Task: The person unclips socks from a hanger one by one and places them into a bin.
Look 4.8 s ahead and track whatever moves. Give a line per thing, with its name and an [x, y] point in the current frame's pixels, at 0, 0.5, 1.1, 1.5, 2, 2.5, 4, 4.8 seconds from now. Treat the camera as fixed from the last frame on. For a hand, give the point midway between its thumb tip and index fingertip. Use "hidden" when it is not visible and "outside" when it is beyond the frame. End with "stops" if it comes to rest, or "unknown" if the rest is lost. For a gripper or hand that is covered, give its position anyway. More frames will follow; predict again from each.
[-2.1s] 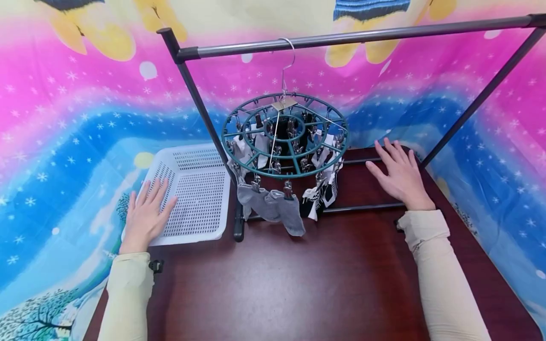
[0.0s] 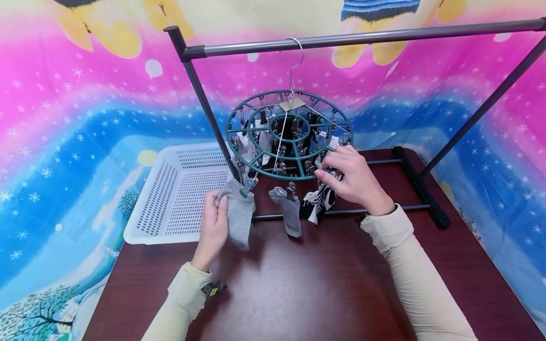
left hand: [228, 197] [242, 225] [238, 216] [238, 216] [237, 217] [238, 216] [238, 219] [234, 217]
right hand: [323, 173] [330, 170] [326, 160] [300, 179] [263, 192] [253, 190] [250, 178] [253, 176]

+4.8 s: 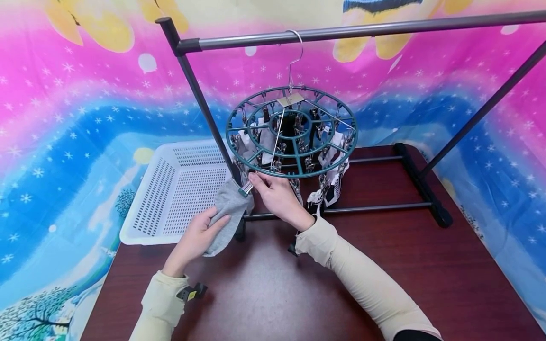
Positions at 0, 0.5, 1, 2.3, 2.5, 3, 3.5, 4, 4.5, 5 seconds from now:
grey sock: [229, 214] [216, 212] [207, 202] [175, 158] [173, 155] [174, 154] [177, 166] [186, 174] [189, 183] [189, 186]
left hand: [232, 217] [221, 210] [211, 200] [180, 154] [176, 152] [177, 150] [174, 154] [183, 165] [188, 170] [189, 182]
right hand: [251, 175] [253, 177] [254, 182] stops

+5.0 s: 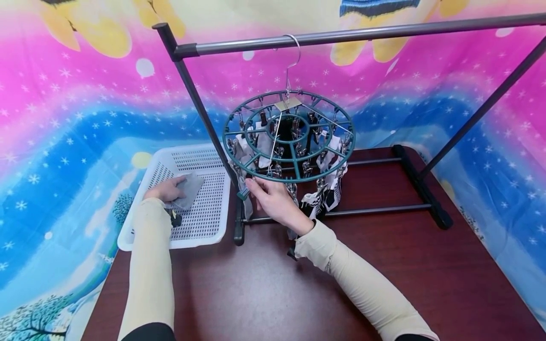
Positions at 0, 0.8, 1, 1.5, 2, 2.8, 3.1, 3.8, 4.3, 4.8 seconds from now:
grey sock: hidden hidden hidden hidden hidden [288, 214] [288, 214] [285, 224] [251, 225] [242, 226]
left hand: [188, 185] [187, 193] [188, 195] [190, 196] [190, 192] [204, 172] [231, 200] [279, 214] [250, 206] [244, 205]
right hand: [252, 189] [251, 189] [251, 190] [250, 191] [246, 199] [304, 164] [324, 152] [319, 162] [316, 167] [313, 171]

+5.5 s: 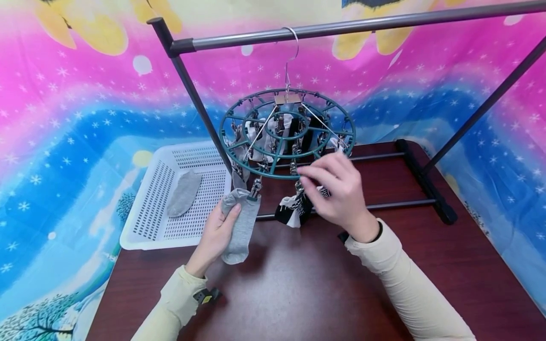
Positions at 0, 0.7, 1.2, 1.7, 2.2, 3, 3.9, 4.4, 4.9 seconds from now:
grey sock: [241, 225] [240, 224] [239, 225] [240, 225] [240, 229] [210, 207] [192, 175] [200, 178] [212, 180]
left hand: [243, 202] [241, 201] [242, 202] [244, 203] [245, 208] [212, 188] [194, 148] [204, 160] [213, 166]
right hand: [302, 172] [255, 188] [256, 192] [256, 189] [261, 188] [262, 185] [262, 187] stops

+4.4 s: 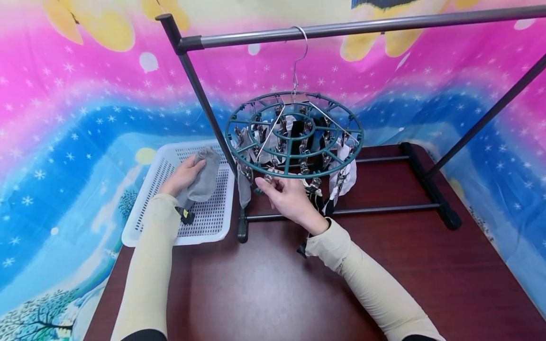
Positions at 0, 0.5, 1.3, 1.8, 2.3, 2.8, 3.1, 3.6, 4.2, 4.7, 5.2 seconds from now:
grey sock: [203, 176] [215, 179] [214, 185] stops
left hand: [208, 159] [216, 165] [213, 168] [218, 181] [216, 186] [217, 189] [217, 189] [217, 189] [219, 176] [225, 192] [253, 202]
right hand: [265, 189] [265, 190] [264, 190] [264, 190] [263, 191] [259, 195] [261, 194] [347, 123] [356, 133] [352, 139] [345, 150]

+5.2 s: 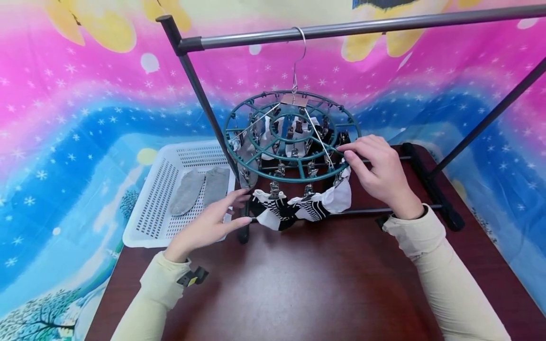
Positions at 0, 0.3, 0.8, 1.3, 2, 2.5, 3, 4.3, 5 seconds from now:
black and white checkered sock: [272, 210] [267, 213] [258, 214] [244, 214] [231, 227] [225, 223] [222, 222] [219, 220] [218, 219]
left hand: [253, 203] [263, 207] [259, 208] [244, 202] [238, 229] [230, 221] [225, 222] stops
right hand: [345, 151] [342, 155] [336, 161] [334, 162] [341, 156] [324, 176] [262, 196] [245, 187] [242, 176]

